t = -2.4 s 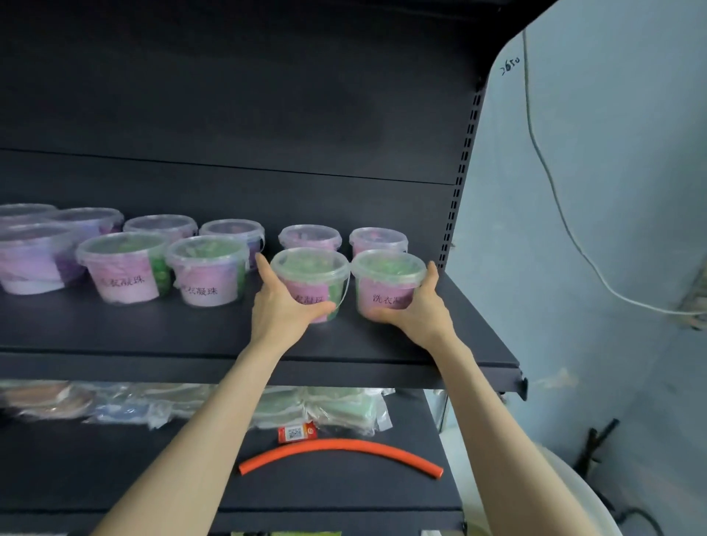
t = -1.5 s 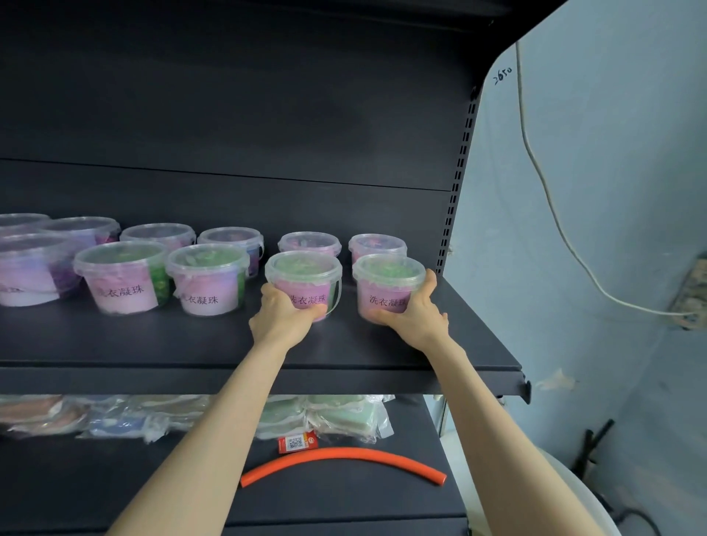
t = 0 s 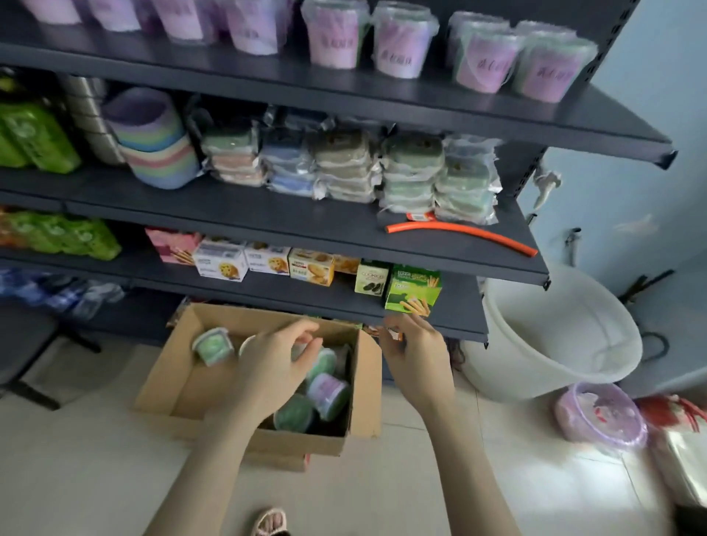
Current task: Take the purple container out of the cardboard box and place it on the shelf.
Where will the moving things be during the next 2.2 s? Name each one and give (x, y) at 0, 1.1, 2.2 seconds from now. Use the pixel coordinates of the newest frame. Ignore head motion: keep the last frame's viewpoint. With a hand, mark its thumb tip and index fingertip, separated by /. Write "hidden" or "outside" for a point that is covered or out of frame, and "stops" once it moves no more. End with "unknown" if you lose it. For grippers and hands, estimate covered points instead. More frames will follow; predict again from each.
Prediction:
clear tub of green pods with purple label: (213, 346) (213, 346) (198, 337)
clear tub of green pods with purple label: (247, 347) (247, 347) (235, 340)
left hand: (322, 335)/(321, 322) (197, 345)/(193, 344) (194, 329)/(199, 335)
right hand: (384, 329)/(382, 325) (230, 343)/(241, 335) (236, 338)/(246, 341)

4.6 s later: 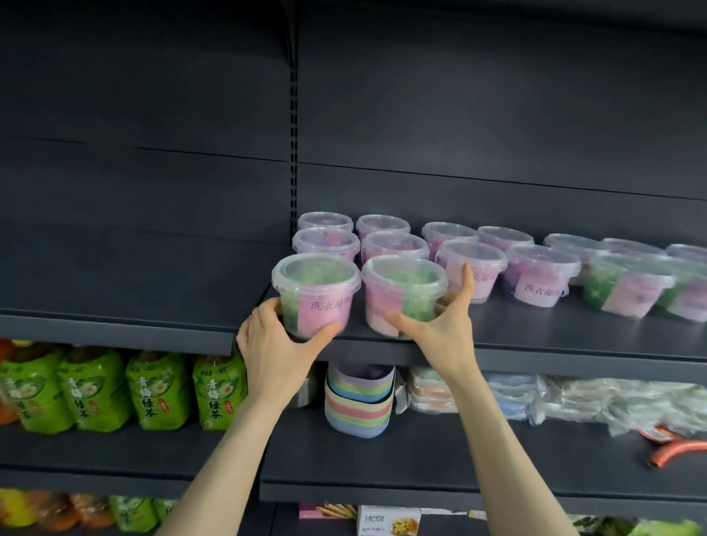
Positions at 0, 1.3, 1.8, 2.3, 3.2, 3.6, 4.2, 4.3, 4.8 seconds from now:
clear tub of green pods with purple label: (316, 294) (307, 289) (305, 287) stops
clear tub of green pods with purple label: (403, 294) (391, 291) stops
left hand: (342, 325)/(287, 303) (324, 317)/(262, 292) (320, 317)/(260, 293) (358, 369)/(351, 373) outside outside outside outside outside
right hand: (384, 314)/(466, 260) (369, 322)/(429, 285) (374, 318)/(428, 287) (458, 356)/(457, 361) outside outside outside outside outside

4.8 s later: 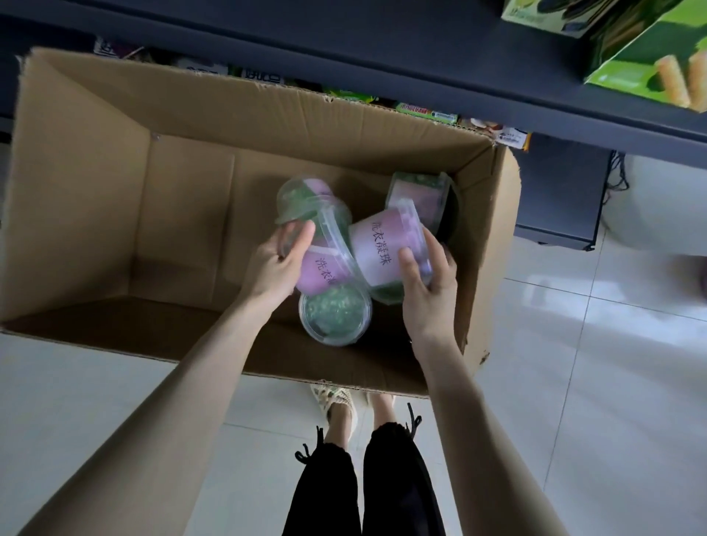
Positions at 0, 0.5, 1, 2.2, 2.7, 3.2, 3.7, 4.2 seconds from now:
clear tub of green pods with purple label: (321, 254) (300, 254) hidden hidden hidden hidden hidden hidden
clear tub of green pods with purple label: (389, 245) (401, 259) hidden hidden hidden hidden hidden hidden
left hand: (313, 222)/(300, 215) (311, 258)/(275, 240) unknown
right hand: (397, 246)/(415, 225) (392, 260)/(418, 245) unknown

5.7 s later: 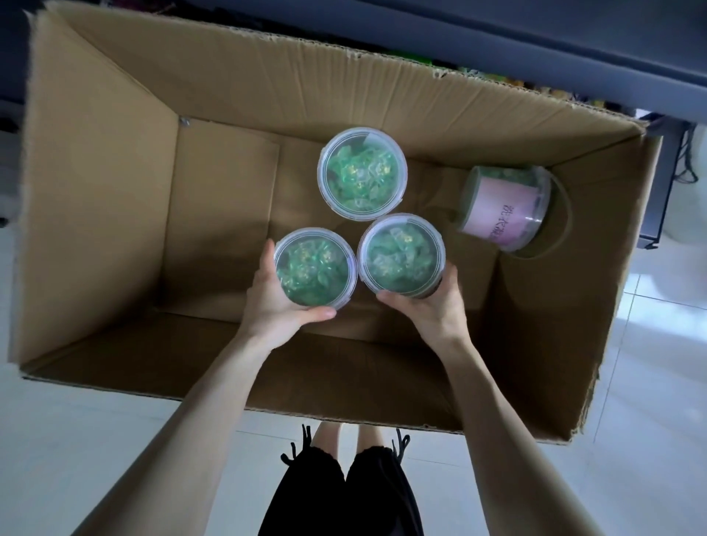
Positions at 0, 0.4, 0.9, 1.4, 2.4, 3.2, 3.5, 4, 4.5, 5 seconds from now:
clear tub of green pods with purple label: (315, 269) (317, 265) (324, 261) (310, 252) hidden hidden hidden hidden hidden hidden
clear tub of green pods with purple label: (401, 256) (400, 253) (413, 264) (423, 256) hidden hidden hidden hidden hidden hidden
left hand: (341, 314)/(275, 241) (343, 306)/(274, 227) (333, 290)/(281, 235) (345, 291)/(295, 224) unknown
right hand: (379, 293)/(424, 259) (363, 294)/(447, 223) (384, 300)/(443, 249) (422, 266)/(429, 245) unknown

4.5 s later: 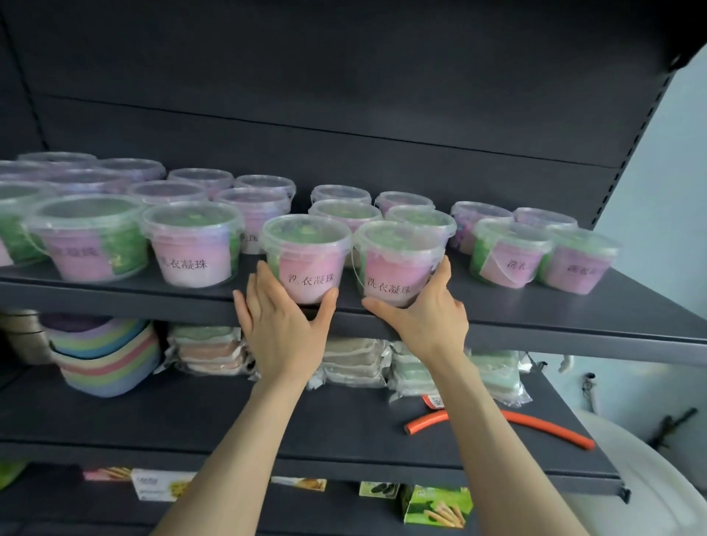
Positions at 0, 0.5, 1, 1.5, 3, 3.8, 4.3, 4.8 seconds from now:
left hand: (332, 289)/(256, 264) (324, 287)/(252, 261) (278, 423)/(274, 417) outside outside outside outside outside
right hand: (365, 299)/(441, 251) (380, 294)/(425, 281) (371, 402)/(371, 394) outside outside outside outside outside

